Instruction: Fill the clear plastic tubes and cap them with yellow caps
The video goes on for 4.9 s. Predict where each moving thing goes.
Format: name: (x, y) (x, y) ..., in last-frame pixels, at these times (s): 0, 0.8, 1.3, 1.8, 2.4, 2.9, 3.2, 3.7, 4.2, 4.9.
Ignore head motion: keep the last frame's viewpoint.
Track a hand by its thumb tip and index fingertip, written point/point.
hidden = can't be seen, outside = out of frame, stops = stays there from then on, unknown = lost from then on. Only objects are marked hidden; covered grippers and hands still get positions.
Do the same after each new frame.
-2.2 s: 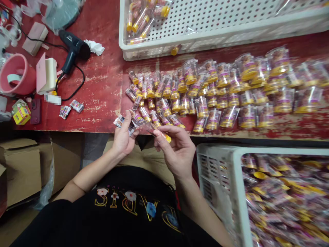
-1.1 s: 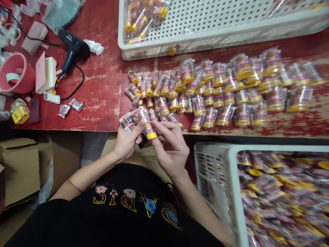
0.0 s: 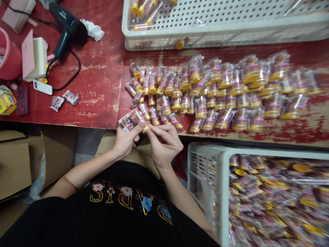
stack of printed label sleeves: (126, 123) (129, 110) (129, 111) (127, 111) (108, 106) (112, 98) (118, 105) (118, 110) stops
clear tube with yellow cap: (141, 122) (148, 111) (148, 113) (155, 105) hidden hidden hidden hidden hidden hidden
clear tube with yellow cap: hidden hidden hidden hidden hidden outside (150, 101) (157, 113) (162, 116) (163, 125)
left hand: (148, 123)/(140, 111) (144, 107)/(143, 98) (145, 108)/(145, 99) (135, 103)/(137, 97) (120, 98)/(120, 101) (123, 90)/(124, 94) (132, 92)/(130, 95) (140, 102)/(132, 103) (139, 101)/(130, 104) (133, 95)/(128, 108)
right hand: (149, 129)/(150, 124) (155, 119)/(155, 113) (156, 122)/(156, 115) (160, 115)/(160, 107) outside outside (132, 104)/(138, 105) (141, 106)/(146, 102) (158, 122)/(164, 106) (158, 127)/(164, 112)

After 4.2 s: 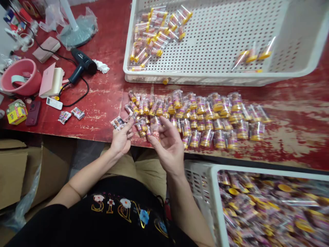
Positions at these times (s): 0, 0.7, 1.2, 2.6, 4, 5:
stack of printed label sleeves: (119, 123) (119, 125) (128, 126) (121, 128) (119, 110) (122, 126)
clear tube with yellow cap: (156, 132) (156, 139) (149, 133) (153, 105) (170, 85) (170, 85)
clear tube with yellow cap: hidden hidden hidden hidden (189, 51) (157, 129)
left hand: (138, 119)/(130, 121) (133, 113)/(129, 123) (149, 125)/(140, 129) (131, 121)/(130, 123) (128, 105)/(126, 106) (135, 123)/(132, 122)
right hand: (153, 136)/(157, 124) (153, 140)/(157, 129) (155, 147)/(155, 131) (147, 108)/(143, 106) (181, 29)/(175, 53) (144, 129)/(148, 129)

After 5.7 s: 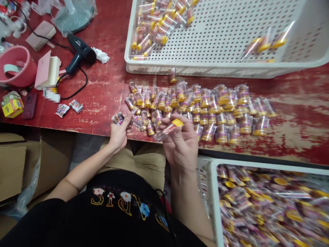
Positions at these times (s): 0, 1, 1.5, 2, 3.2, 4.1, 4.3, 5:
stack of printed label sleeves: (118, 119) (130, 123) (130, 126) (126, 118) (114, 113) (134, 102) (136, 110) (125, 120)
clear tube with yellow cap: (169, 129) (149, 126) (147, 127) (142, 114) (158, 87) stops
clear tube with yellow cap: (251, 49) (251, 49) (251, 49) (251, 49) (251, 49) (224, 76) (168, 117) (166, 125)
left hand: (134, 113)/(128, 119) (152, 126)/(146, 118) (153, 133)/(146, 122) (138, 112)/(138, 110) (123, 108)/(125, 110) (145, 96)/(143, 99) (151, 102)/(147, 105) (140, 109)/(135, 114)
right hand: (174, 126)/(170, 117) (153, 137)/(159, 128) (154, 134)/(157, 132) (149, 116)/(149, 114) (165, 82)/(167, 82) (197, 69)/(202, 71) (151, 114)/(153, 115) (167, 123)/(165, 116)

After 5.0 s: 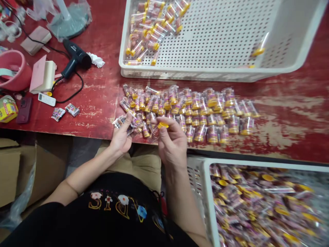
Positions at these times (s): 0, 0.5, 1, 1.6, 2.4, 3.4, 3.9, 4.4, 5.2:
stack of printed label sleeves: (121, 123) (125, 125) (122, 126) (127, 124) (133, 130) (113, 117) (112, 113) (117, 121) (121, 121)
clear tube with yellow cap: (160, 128) (155, 133) (162, 133) (150, 132) (147, 129) hidden hidden hidden hidden
clear tube with yellow cap: hidden hidden hidden hidden hidden (154, 41) (138, 115) (149, 126) (151, 134)
left hand: (135, 113)/(130, 118) (140, 119)/(136, 120) (134, 114)/(132, 123) (145, 120)/(139, 122) (152, 132)/(146, 119) (120, 112)/(121, 110) (124, 106)/(121, 106) (133, 111)/(128, 115) (136, 114)/(133, 114)
right hand: (161, 126)/(159, 119) (144, 127)/(146, 129) (162, 132)/(166, 119) (158, 145)/(160, 132) (154, 138)/(158, 132) (150, 46)/(151, 45) (127, 115)/(132, 112) (140, 117)/(138, 121) (147, 138)/(151, 127)

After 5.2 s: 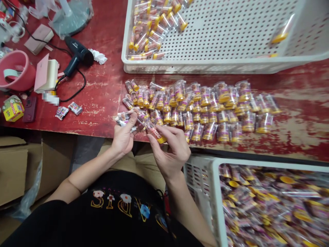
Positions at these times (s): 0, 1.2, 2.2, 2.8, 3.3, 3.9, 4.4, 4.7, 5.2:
stack of printed label sleeves: (123, 119) (125, 120) (133, 126) (134, 126) (119, 116) (117, 111) (123, 120) (129, 122) (131, 121)
clear tube with yellow cap: (154, 132) (161, 137) (150, 129) (151, 126) (167, 99) hidden hidden hidden hidden
clear tube with yellow cap: hidden hidden hidden hidden hidden (145, 97) (171, 115) (171, 125) (167, 133)
left hand: (138, 112)/(136, 112) (139, 116)/(136, 111) (152, 131)/(146, 120) (153, 132)/(146, 125) (123, 108)/(127, 106) (127, 101)/(127, 100) (136, 109)/(133, 115) (142, 113)/(140, 117) (142, 113)/(143, 117)
right hand: (150, 137)/(155, 126) (159, 141)/(164, 135) (156, 141)/(161, 132) (156, 138)/(159, 133) (160, 88)/(158, 83) (135, 102)/(141, 96) (173, 118)/(160, 115) (172, 131)/(180, 116) (166, 141)/(176, 130)

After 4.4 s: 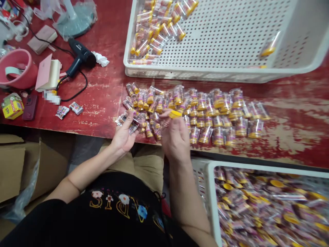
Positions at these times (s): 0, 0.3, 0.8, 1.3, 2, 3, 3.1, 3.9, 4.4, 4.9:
stack of printed label sleeves: (123, 120) (129, 123) (132, 122) (133, 123) (133, 123) (136, 123) (137, 125) (140, 129) (142, 125) (123, 109)
clear tube with yellow cap: (171, 117) (171, 126) (167, 134) (171, 135) (170, 139) (157, 133) (154, 129) (155, 125) (202, 96) hidden
left hand: (136, 110)/(133, 116) (142, 114)/(140, 118) (142, 114)/(143, 118) (145, 117)/(146, 120) (147, 118)/(146, 120) (154, 123)/(150, 120) (156, 125)/(152, 123) (160, 129)/(154, 127) (151, 120)/(154, 118) (137, 103)/(135, 107)
right hand: (172, 119)/(160, 116) (171, 131)/(179, 118) (165, 142)/(175, 131) (168, 141)/(177, 129) (176, 146)/(179, 135) (163, 146)/(166, 136) (162, 146)/(165, 134) (162, 135)/(164, 130) (207, 106)/(208, 102) (142, 56)/(145, 54)

